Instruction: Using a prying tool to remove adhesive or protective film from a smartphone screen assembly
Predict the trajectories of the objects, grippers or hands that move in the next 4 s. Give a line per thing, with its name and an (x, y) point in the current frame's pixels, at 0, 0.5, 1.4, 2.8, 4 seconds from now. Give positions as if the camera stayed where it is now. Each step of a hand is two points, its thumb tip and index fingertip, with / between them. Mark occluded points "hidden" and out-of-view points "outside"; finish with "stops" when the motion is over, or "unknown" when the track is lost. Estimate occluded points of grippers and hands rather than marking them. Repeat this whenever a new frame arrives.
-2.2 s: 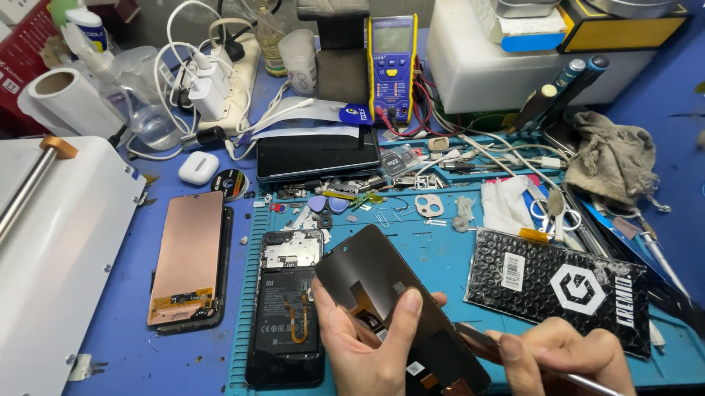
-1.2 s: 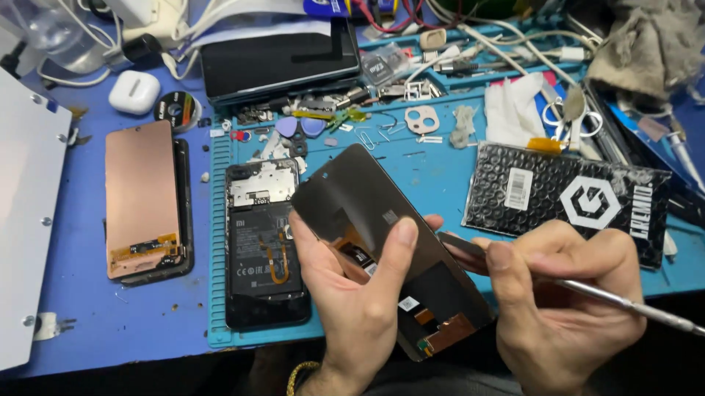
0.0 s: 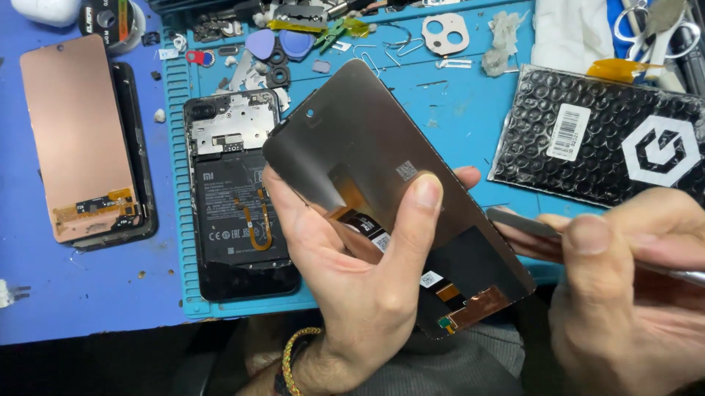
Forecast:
gray-backed smartphone screen assembly: (394, 196) (394, 200) (408, 204) (393, 138) (402, 144)
metal prying tool with flat blade: (637, 266) (648, 274) (651, 247) (654, 189) (673, 236)
left hand: (430, 178)/(350, 128) (432, 181)/(344, 132) (429, 173)/(369, 123) (441, 138)/(445, 144) (459, 151)/(465, 156)
right hand: (578, 199)/(583, 271) (576, 204)/(579, 273) (609, 216)/(631, 213) (600, 152)/(601, 160) (590, 175)/(570, 208)

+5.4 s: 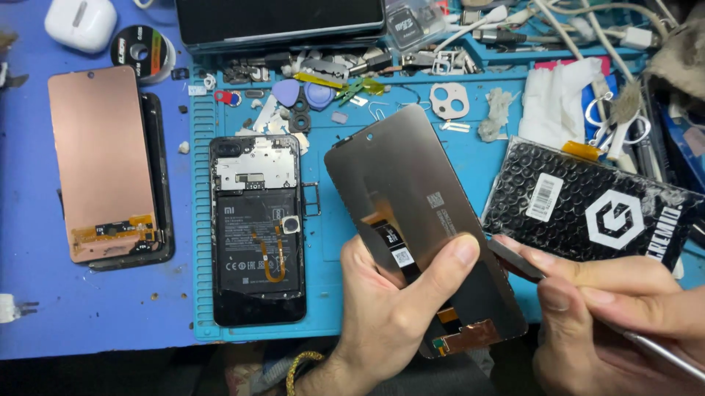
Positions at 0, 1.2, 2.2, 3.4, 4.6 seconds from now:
gray-backed smartphone screen assembly: (424, 229) (435, 270) (402, 248) (406, 246) (411, 246)
metal prying tool with flat blade: (609, 324) (625, 295) (590, 303) (594, 295) (626, 299)
left hand: (469, 239)/(468, 248) (445, 216)/(434, 211) (415, 203)/(410, 202) (422, 208)/(418, 211) (430, 208)/(423, 210)
right hand: (556, 251)/(535, 281) (552, 249)/(591, 276) (538, 241)/(543, 280) (546, 251)/(594, 272) (577, 257)/(577, 266)

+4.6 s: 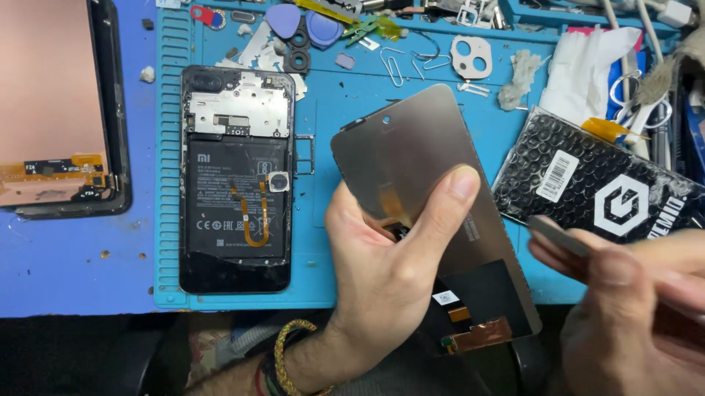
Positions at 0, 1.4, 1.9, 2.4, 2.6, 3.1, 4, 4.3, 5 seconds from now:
metal prying tool with flat blade: (652, 295) (629, 291) (628, 289) (632, 297) (622, 276) (633, 308) (634, 303) (637, 305) (637, 310)
left hand: (467, 178)/(455, 179) (463, 182)/(453, 183) (466, 184)/(456, 186) (471, 188)/(460, 189) (477, 189)/(467, 188) (473, 186)/(463, 189) (472, 188)/(460, 190) (474, 188)/(464, 186) (474, 190)/(465, 185)
right hand: (606, 247)/(596, 256) (570, 227)/(600, 282) (571, 226)/(589, 269) (569, 218)/(562, 273) (564, 214)/(567, 266) (569, 239)/(571, 299) (570, 239)/(577, 299) (578, 243)/(563, 279) (570, 244)/(582, 300)

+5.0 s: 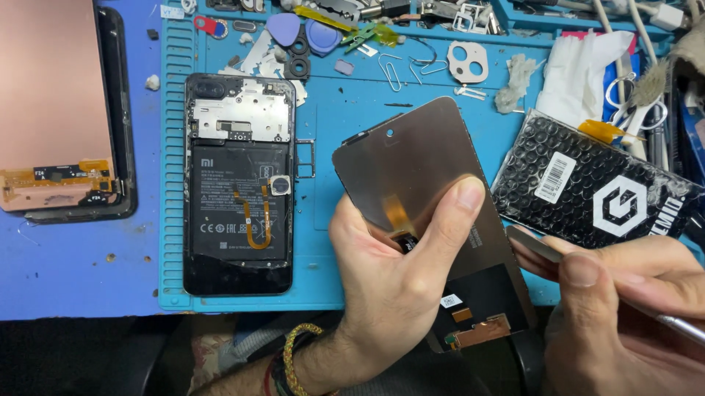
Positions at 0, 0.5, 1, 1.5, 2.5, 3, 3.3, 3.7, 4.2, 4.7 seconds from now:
metal prying tool with flat blade: (637, 307) (635, 305) (635, 305) (625, 282) (623, 282) (628, 271) (613, 273) (621, 275) (622, 287) (627, 292)
left hand: (472, 188)/(464, 184) (471, 188)/(462, 193) (475, 191)/(467, 195) (478, 192)/(469, 204) (484, 199)/(474, 199) (450, 173)/(435, 151) (447, 175)/(430, 154) (458, 185)/(428, 157) (462, 186)/(432, 158) (459, 182)/(439, 161)
right hand: (569, 242)/(581, 297) (572, 234)/(559, 287) (575, 242)/(554, 267) (569, 217)/(567, 267) (567, 224)/(591, 299) (591, 232)/(629, 246) (560, 221)/(603, 251) (569, 221)/(601, 246) (563, 234)/(592, 263) (561, 228)/(598, 267)

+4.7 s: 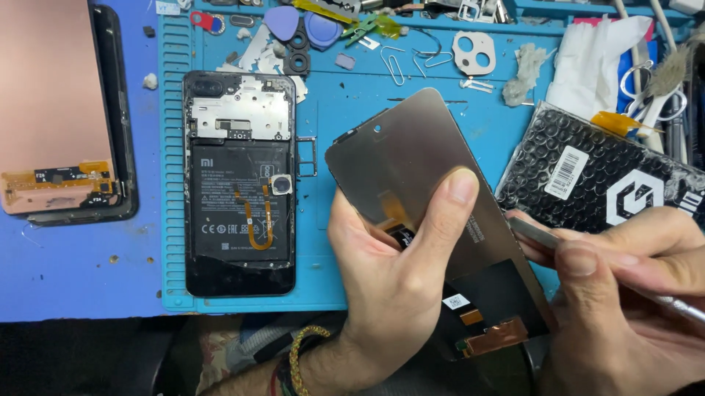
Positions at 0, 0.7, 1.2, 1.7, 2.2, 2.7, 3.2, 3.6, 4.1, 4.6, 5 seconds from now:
gray-backed smartphone screen assembly: (441, 224) (442, 230) (444, 235) (453, 237) (450, 247) (461, 294) (470, 291) (450, 283) (439, 317) (426, 315) (425, 311)
metal prying tool with flat blade: (643, 293) (646, 296) (648, 291) (654, 285) (633, 333) (568, 352) (600, 340) (569, 331) (562, 354) (523, 341) (536, 344)
left hand: (463, 178)/(441, 157) (473, 188)/(449, 170) (480, 194)/(455, 179) (487, 200)/(461, 185) (470, 208)/(411, 150) (476, 309)/(423, 241) (501, 382)/(504, 300) (490, 331)/(496, 321) (467, 328)/(475, 320) (456, 316)/(462, 322) (455, 312)/(461, 315)
right hand: (572, 225)/(612, 266) (575, 233)/(611, 278) (579, 230)/(613, 271) (571, 222)/(614, 269) (561, 278)/(590, 301) (533, 307)/(559, 324) (564, 299)/(576, 299) (563, 342)/(562, 304) (542, 364)/(532, 310) (518, 354)/(512, 314) (511, 352)/(516, 343)

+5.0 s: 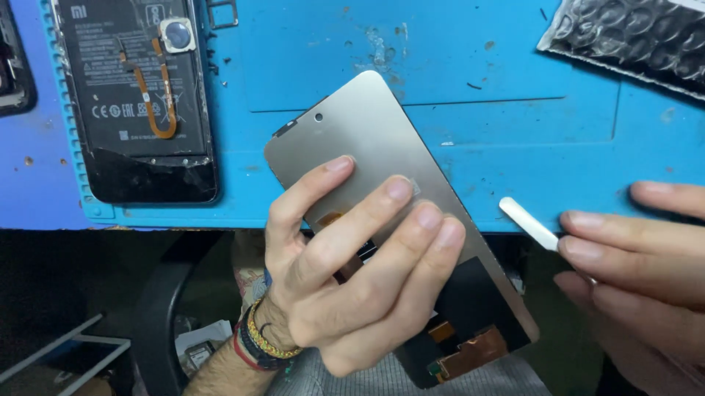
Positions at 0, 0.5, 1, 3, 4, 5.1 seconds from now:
gray-backed smartphone screen assembly: (399, 227) (392, 235) (385, 236) (390, 236) (389, 171) (403, 255)
metal prying tool with flat blade: (617, 299) (586, 312) (586, 316) (573, 332) hidden (584, 345)
left hand: (451, 230)/(460, 234) (450, 240)/(454, 249) (442, 241)/(449, 254) (438, 247)/(454, 255) (426, 195)/(428, 185) (449, 284)/(471, 268)
right hand: (569, 310)/(576, 295) (551, 310)/(564, 317) (565, 338)/(563, 317) (553, 367)/(537, 330) (612, 220)/(688, 189) (557, 361)/(535, 326)

